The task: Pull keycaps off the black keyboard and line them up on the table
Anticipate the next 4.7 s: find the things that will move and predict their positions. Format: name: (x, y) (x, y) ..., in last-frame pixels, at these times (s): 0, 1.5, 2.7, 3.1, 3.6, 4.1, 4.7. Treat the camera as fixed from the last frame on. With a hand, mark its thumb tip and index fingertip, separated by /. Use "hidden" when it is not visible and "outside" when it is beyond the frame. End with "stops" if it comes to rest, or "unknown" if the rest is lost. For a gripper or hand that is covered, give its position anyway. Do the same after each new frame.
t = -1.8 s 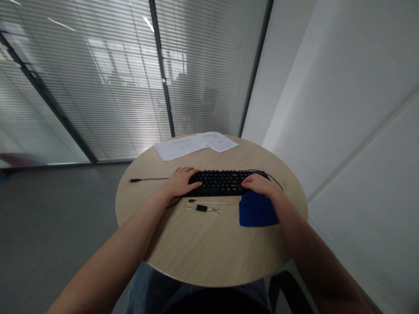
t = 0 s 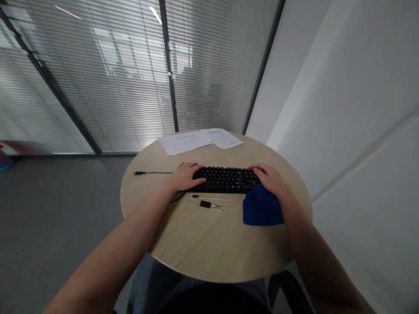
left hand: (205, 180)/(203, 168) (178, 181)/(185, 167) (187, 172)/(187, 165) stops
right hand: (255, 170)/(248, 170) (239, 187)/(235, 184) (240, 186)/(235, 173) (250, 184)/(246, 172) (247, 187)/(240, 173) (246, 187)/(241, 171) (261, 170)/(261, 162)

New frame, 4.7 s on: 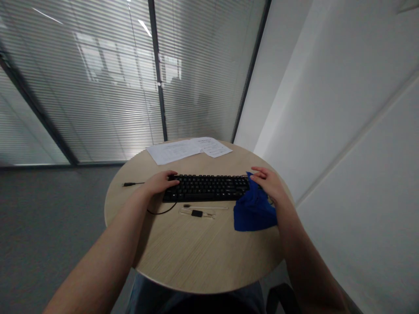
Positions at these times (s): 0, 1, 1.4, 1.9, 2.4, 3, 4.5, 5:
blue cleaning cloth: (253, 209) (254, 213) (252, 217) (252, 218) (247, 219) (232, 225) (216, 224) (216, 228)
left hand: (179, 181)/(178, 175) (179, 181)/(178, 174) (179, 181)/(177, 175) (177, 179)/(178, 175) (176, 180)/(180, 176) (177, 182)/(183, 180) (170, 165)/(178, 174) (168, 165)/(177, 173)
right hand: (250, 178)/(250, 170) (247, 187)/(245, 187) (235, 197)/(231, 193) (236, 199)/(236, 198) (214, 200)/(216, 198) (195, 201)/(197, 199) (172, 194)/(170, 192) (169, 205)/(163, 197)

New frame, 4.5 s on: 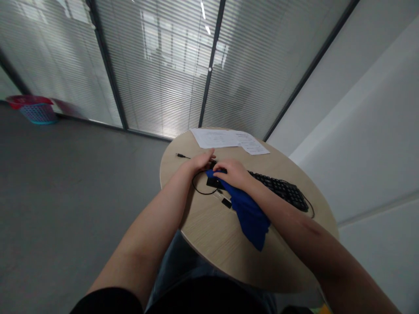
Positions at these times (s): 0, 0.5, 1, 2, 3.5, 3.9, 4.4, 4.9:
blue cleaning cloth: (251, 216) (250, 220) (249, 213) (245, 213) (244, 212) (243, 209) (241, 207) (241, 205)
left hand: (214, 148)/(215, 158) (211, 147)/(215, 157) (211, 146)/(215, 155) (198, 138)/(203, 144) (216, 169)/(210, 157) (216, 169)/(210, 160) (215, 167)/(208, 157) (215, 166)/(207, 157)
right hand: (214, 175)/(212, 173) (208, 184)/(205, 175) (223, 167)/(220, 167) (207, 168)/(210, 166) (211, 160)/(212, 165) (223, 163)/(225, 167) (240, 166)/(240, 170) (257, 170)/(258, 174)

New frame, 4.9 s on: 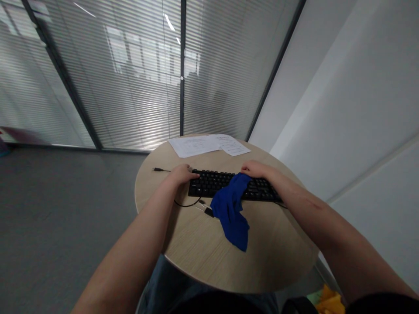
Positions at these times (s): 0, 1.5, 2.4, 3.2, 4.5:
blue cleaning cloth: (230, 210) (272, 215) (266, 212) (268, 214) (273, 209)
left hand: (198, 176)/(189, 167) (193, 160)/(191, 166) (197, 168)/(196, 163) (200, 169)/(197, 164) (211, 176)/(209, 167)
right hand: (241, 172)/(243, 176) (278, 193)/(272, 192) (276, 224)/(276, 221) (285, 217)/(282, 221) (275, 176)/(276, 180)

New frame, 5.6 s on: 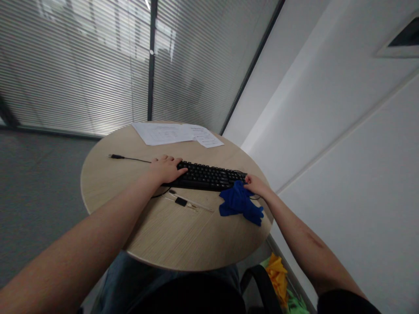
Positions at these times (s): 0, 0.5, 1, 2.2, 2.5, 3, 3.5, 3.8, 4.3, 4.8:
blue cleaning cloth: (240, 202) (241, 200) (238, 198) (237, 212) (233, 205) (229, 209) (223, 204) (229, 207) (224, 209) (224, 209)
black-handled wire keycap puller: (181, 201) (181, 201) (181, 201) (181, 201) (181, 201) (181, 201) (181, 201) (181, 201) (181, 201) (202, 196)
left hand: (187, 168)/(182, 161) (187, 168)/(181, 161) (187, 169)/(182, 162) (187, 168)/(181, 161) (185, 167)/(181, 159) (170, 142)/(170, 142) (117, 169)/(118, 167) (157, 201)/(167, 199) (166, 198)/(168, 202) (194, 187)/(194, 187)
right hand: (246, 187)/(246, 184) (238, 175)/(243, 175) (228, 170)/(229, 169) (234, 195)/(234, 195) (238, 208)/(238, 196) (247, 210)/(237, 201) (237, 209)/(230, 206) (227, 196)/(219, 197) (226, 181)/(221, 181) (202, 204)/(203, 201)

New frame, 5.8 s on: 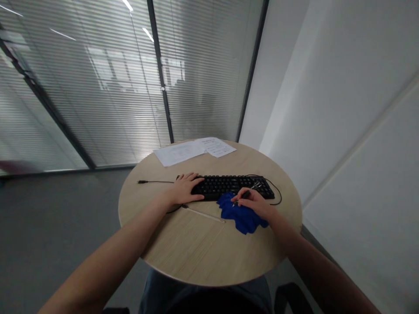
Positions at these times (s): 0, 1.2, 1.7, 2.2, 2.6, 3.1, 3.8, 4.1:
black-handled wire keycap puller: (246, 194) hidden (276, 184) (261, 158) (200, 163) (194, 163) (224, 161) (257, 164)
left hand: (204, 197)/(204, 179) (215, 211)/(219, 194) (182, 200)/(180, 184) (180, 162)/(180, 165) (183, 176)/(183, 181) stops

